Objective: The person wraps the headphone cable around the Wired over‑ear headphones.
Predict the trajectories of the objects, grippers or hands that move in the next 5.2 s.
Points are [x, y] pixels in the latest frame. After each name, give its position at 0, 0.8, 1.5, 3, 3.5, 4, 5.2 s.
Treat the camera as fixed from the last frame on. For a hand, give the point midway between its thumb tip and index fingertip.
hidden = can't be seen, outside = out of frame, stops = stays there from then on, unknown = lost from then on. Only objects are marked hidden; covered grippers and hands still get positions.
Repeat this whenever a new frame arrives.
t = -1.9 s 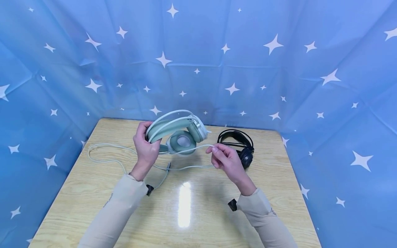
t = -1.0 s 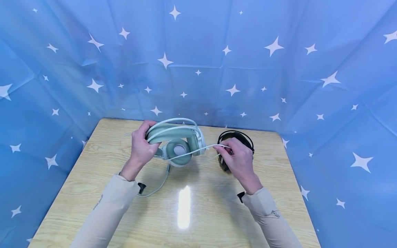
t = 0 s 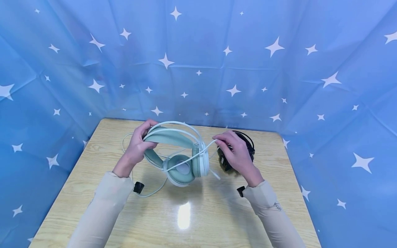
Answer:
mint green wired over-ear headphones: [177, 153] [182, 160] [185, 162] [201, 142] [200, 136] [198, 133] [190, 134]
left hand: [164, 136] [165, 139] [162, 135] [170, 127] [172, 127] [173, 127] [174, 131]
right hand: [220, 141] [215, 143] [210, 148] [195, 165] [192, 167] [192, 171] [203, 164]

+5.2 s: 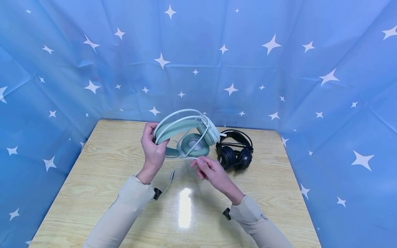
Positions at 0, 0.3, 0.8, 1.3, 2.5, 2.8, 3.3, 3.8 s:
mint green wired over-ear headphones: [187, 134] [185, 136] [181, 140] [178, 145] [174, 159] [174, 161] [176, 164] [178, 165]
left hand: [170, 131] [170, 132] [168, 135] [167, 138] [163, 143] stops
right hand: [199, 164] [204, 162] [214, 155] [214, 155] [210, 154] [213, 151] [211, 149] [209, 151]

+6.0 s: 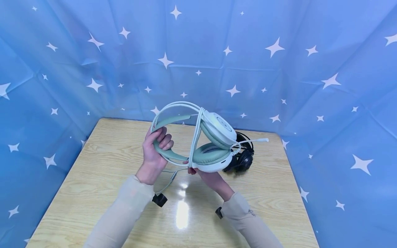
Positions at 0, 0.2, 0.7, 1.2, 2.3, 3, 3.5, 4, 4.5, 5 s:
mint green wired over-ear headphones: [197, 139] [197, 138] [196, 135] [194, 135] [187, 134] [187, 137] [186, 139] [183, 142] [178, 144] [177, 149]
left hand: [165, 128] [166, 128] [169, 129] [169, 129] [171, 132] [172, 134] [172, 136] [171, 137] [166, 137] [167, 138]
right hand: [194, 165] [193, 165] [191, 168] [194, 172] [202, 167] [206, 164] [212, 160] [216, 156] stops

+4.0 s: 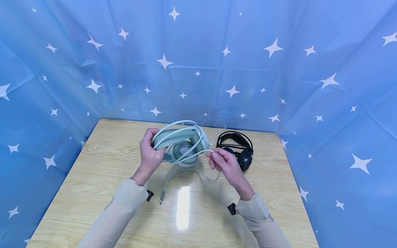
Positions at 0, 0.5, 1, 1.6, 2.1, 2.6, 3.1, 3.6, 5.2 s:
mint green wired over-ear headphones: [182, 142] [178, 144] [176, 150] [176, 154] [176, 155] [175, 159] [176, 162] [178, 166] [196, 142]
left hand: [170, 138] [165, 137] [167, 139] [169, 141] [168, 141] [164, 142] [163, 145] [159, 143] [163, 131]
right hand: [215, 156] [217, 155] [217, 155] [218, 150] [219, 146] [218, 145] [213, 143] [207, 150] unknown

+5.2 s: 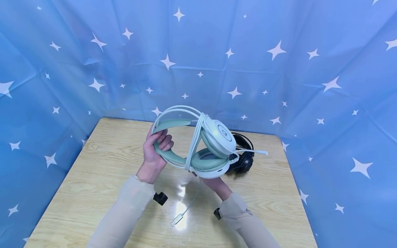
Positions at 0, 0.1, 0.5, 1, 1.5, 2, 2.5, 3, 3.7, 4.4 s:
mint green wired over-ear headphones: [198, 143] [199, 142] [199, 138] [198, 136] [194, 135] [193, 135] [189, 137] [187, 142] [187, 153] [185, 159]
left hand: [166, 131] [167, 130] [168, 129] [171, 128] [171, 129] [173, 130] [173, 132] [173, 136] [178, 141] [178, 142]

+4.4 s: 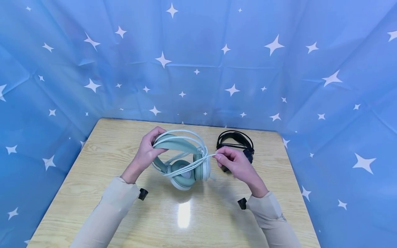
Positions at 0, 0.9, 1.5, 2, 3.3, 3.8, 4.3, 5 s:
mint green wired over-ear headphones: [182, 159] [183, 165] [187, 168] [188, 168] [187, 161] [185, 158] [179, 162] [184, 156]
left hand: [174, 142] [174, 146] [182, 146] [184, 142] [185, 139] [181, 133] [180, 136] [163, 141]
right hand: [220, 158] [219, 152] [215, 151] [216, 151] [216, 153] [210, 161] [202, 165] [203, 161]

